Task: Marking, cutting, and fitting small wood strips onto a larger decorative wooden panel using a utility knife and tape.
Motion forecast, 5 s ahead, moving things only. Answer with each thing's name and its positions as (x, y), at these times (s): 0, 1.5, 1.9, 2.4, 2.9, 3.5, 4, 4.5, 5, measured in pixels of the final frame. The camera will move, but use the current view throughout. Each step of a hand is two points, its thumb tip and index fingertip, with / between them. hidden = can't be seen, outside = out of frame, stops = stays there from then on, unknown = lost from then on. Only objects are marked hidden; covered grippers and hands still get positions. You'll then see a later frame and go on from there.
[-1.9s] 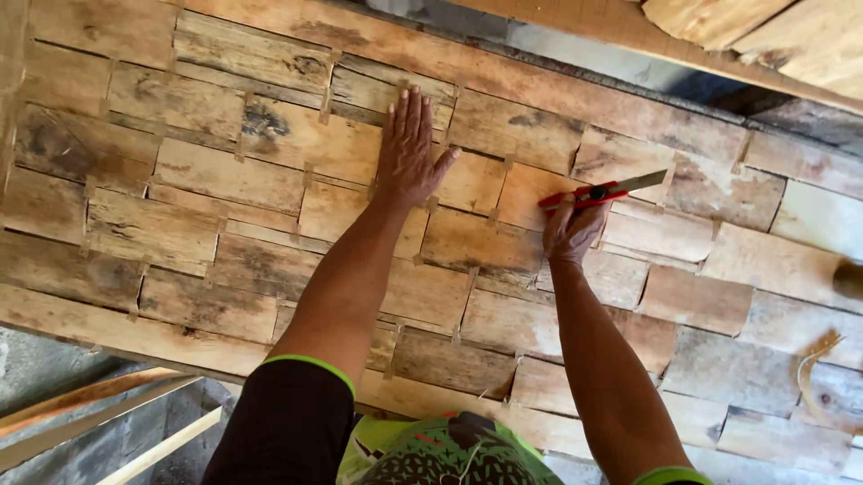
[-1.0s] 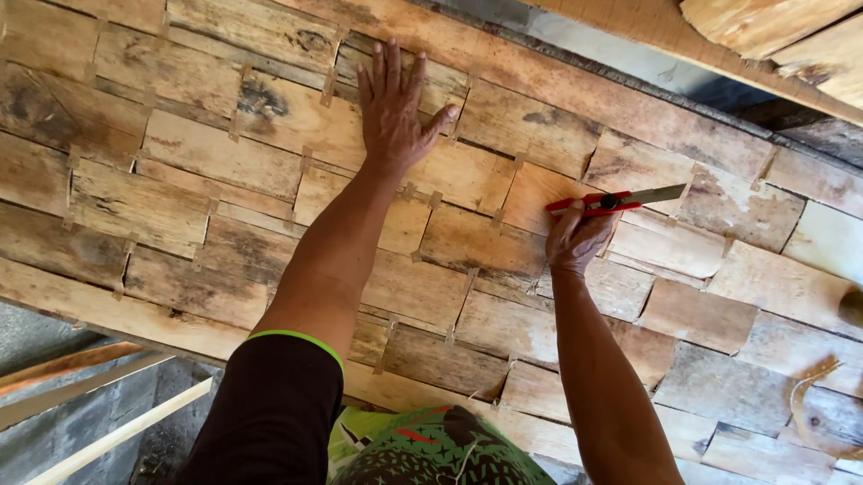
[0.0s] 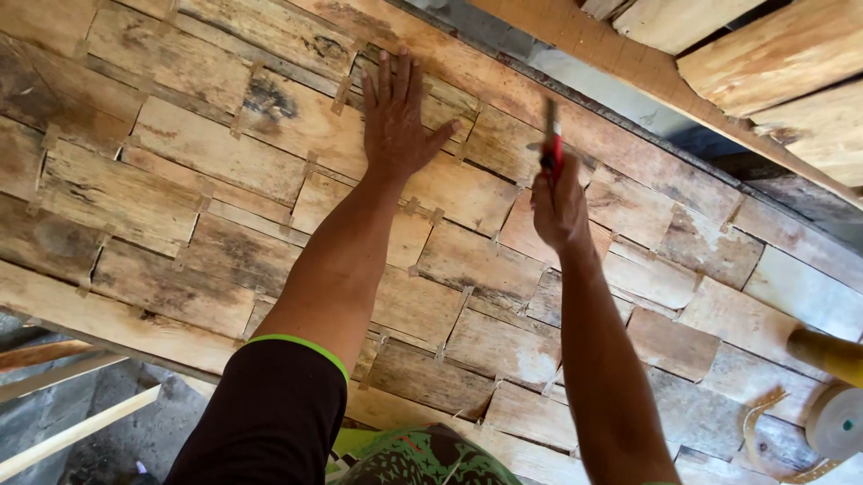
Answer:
red utility knife: (552, 148) (464, 78) (465, 80) (477, 87) (536, 99) (556, 239) (554, 235) (556, 231) (553, 226)
left hand: (462, 121)/(413, 55) (469, 133)/(402, 55) (468, 133)/(403, 56) (463, 131)/(401, 56) (460, 129)/(433, 68) (460, 163)/(450, 97) (443, 214)/(426, 141) (410, 214)/(378, 151) (420, 210)/(384, 156)
right hand: (547, 172)/(551, 152) (496, 91)/(491, 75) (498, 94)/(493, 77) (509, 102)/(502, 87) (563, 119)/(557, 108) (554, 243)/(568, 236) (557, 244)/(567, 235) stops

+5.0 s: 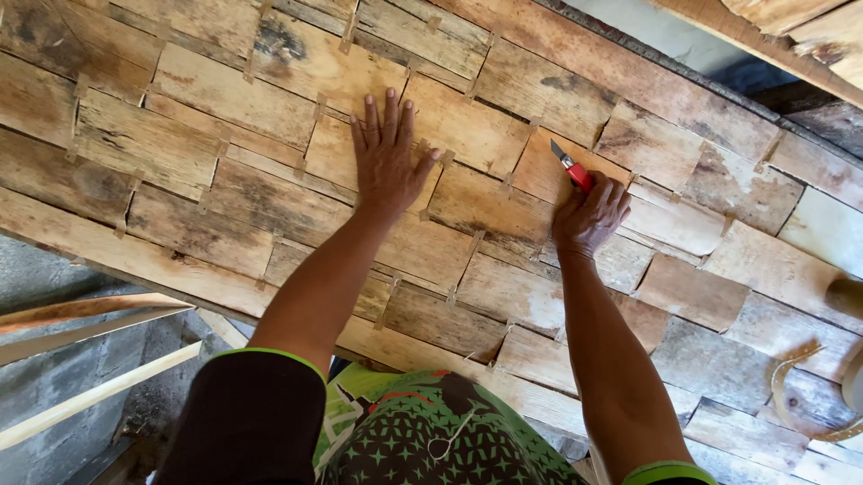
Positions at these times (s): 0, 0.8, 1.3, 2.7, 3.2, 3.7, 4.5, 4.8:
red utility knife: (576, 171) (579, 166) (575, 164) (577, 168) (581, 167) (647, 254) (562, 374) (569, 364)
left hand: (440, 149)/(406, 98) (541, 181)/(532, 121) (523, 241)/(506, 177) (503, 305)/(472, 255) (446, 328)/(400, 281) (454, 332)/(414, 279) (480, 326)/(477, 321) (486, 384)/(493, 365)
right hand: (582, 184)/(592, 173) (586, 180)/(595, 166) (580, 183)/(591, 168) (583, 185)/(592, 170) (586, 188)/(595, 171) (631, 259)/(629, 246) (543, 371)/(539, 362) (552, 373)/(548, 367)

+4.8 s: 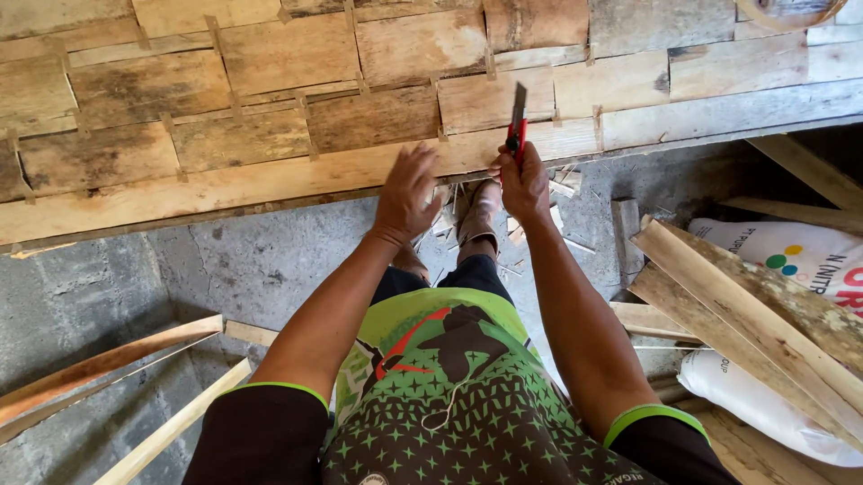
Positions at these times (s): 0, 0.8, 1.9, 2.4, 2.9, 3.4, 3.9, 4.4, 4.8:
red utility knife: (516, 132) (511, 128) (514, 134) (512, 131) (516, 119) (511, 122) (508, 109) (498, 103) (487, 94)
left hand: (442, 194)/(437, 171) (506, 196)/(471, 147) (499, 191)/(471, 146) (501, 190)/(471, 144) (489, 193)/(451, 153) (495, 183)/(452, 144) (486, 181)/(449, 139) (473, 172)/(431, 129) (481, 169)/(442, 125)
right hand: (505, 152)/(501, 151) (521, 147)/(520, 139) (523, 154)/(523, 124) (522, 152)/(523, 124) (531, 139)/(529, 108) (524, 145)/(525, 112) (513, 133)/(519, 105) (506, 124)/(513, 95) (494, 114)/(502, 87)

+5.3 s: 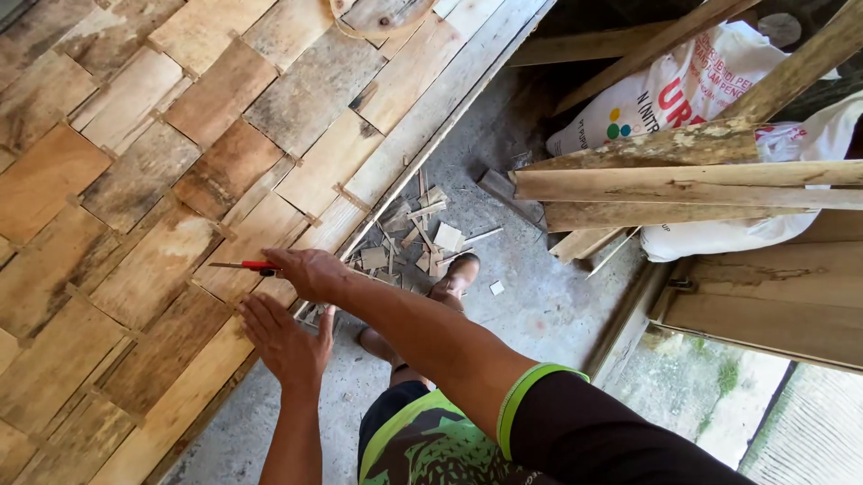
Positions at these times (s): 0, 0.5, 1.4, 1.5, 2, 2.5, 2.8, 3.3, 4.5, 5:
red utility knife: (256, 265) (257, 259) (256, 266) (271, 260) (299, 250) (442, 137) (458, 121) (448, 121) (453, 141) (453, 139)
left hand: (329, 307)/(258, 294) (295, 339)/(231, 334) (336, 300)/(274, 288) (337, 307)/(275, 296) (389, 272)/(321, 258) (438, 213)/(379, 198) (456, 228)/(393, 210) (463, 225)/(405, 206) (452, 216)/(402, 210) (410, 194)/(357, 191)
right hand: (277, 277)/(265, 249) (278, 271)/(267, 244) (283, 277)/(266, 251) (291, 269)/(276, 246) (319, 254)/(311, 247) (446, 152)/(446, 147) (453, 142)/(464, 124) (464, 138)/(465, 124) (462, 165)/(459, 127) (462, 163)/(458, 126)

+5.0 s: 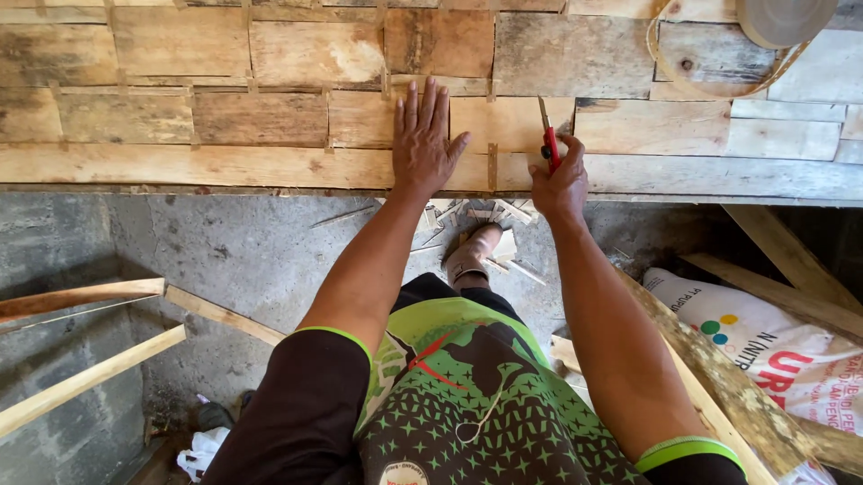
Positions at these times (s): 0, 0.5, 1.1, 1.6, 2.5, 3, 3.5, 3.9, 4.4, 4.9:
red utility knife: (549, 141) (550, 139) (575, 142) (571, 144) (633, 101) outside (696, 8) (712, 18) stops
roll of brown paper tape: (786, 16) (786, 16) (786, 16) (786, 16) (786, 16) (786, 16) (786, 16) outside stops
left hand: (471, 134)/(440, 87) (448, 169)/(413, 120) (382, 210)/(344, 174) (370, 186)/(320, 172) (366, 174)/(319, 165) (482, 99)/(433, 80) (645, 41)/(632, 26) (654, 14)/outside (651, 22)/(644, 26) (649, 1)/(641, 10)
right hand: (533, 167)/(563, 137) (531, 167)/(562, 135) (555, 160)/(557, 152) (552, 158)/(555, 155) (607, 108)/(611, 106) (652, 13)/(676, 13) (661, 35)/(677, 27) (669, 47)/(690, 30) (668, 43)/(690, 30) (674, 41)/(695, 30)

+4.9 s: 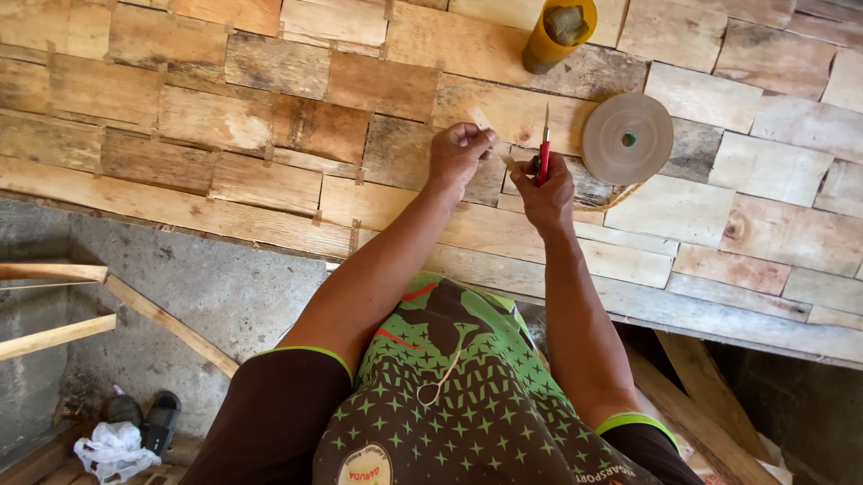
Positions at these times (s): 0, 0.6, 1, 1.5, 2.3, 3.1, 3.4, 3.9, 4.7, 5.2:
red utility knife: (543, 158) (553, 165) (569, 161) (563, 200) (597, 198) (647, 192) (646, 189) (699, 192) (662, 222) (662, 222)
roll of brown paper tape: (628, 139) (628, 139) (623, 140) (622, 140) (620, 136) (608, 135) (603, 134) (603, 138) (611, 138) (599, 139)
left hand: (494, 135)/(489, 140) (527, 165)/(526, 165) (523, 172)/(517, 175) (500, 167)/(495, 163) (562, 172)/(560, 173) (607, 185)/(598, 185) (602, 186)/(592, 185) (559, 173)/(549, 174) (551, 114)/(545, 105) (523, 99)/(510, 97)
right hand: (513, 171)/(530, 165) (526, 176)/(546, 167) (551, 172)/(559, 160) (561, 209)/(552, 199) (584, 206)/(610, 159) (638, 208)/(675, 160) (633, 202)/(678, 162) (688, 200)/(712, 192) (599, 150)/(592, 136) (527, 131)/(527, 130)

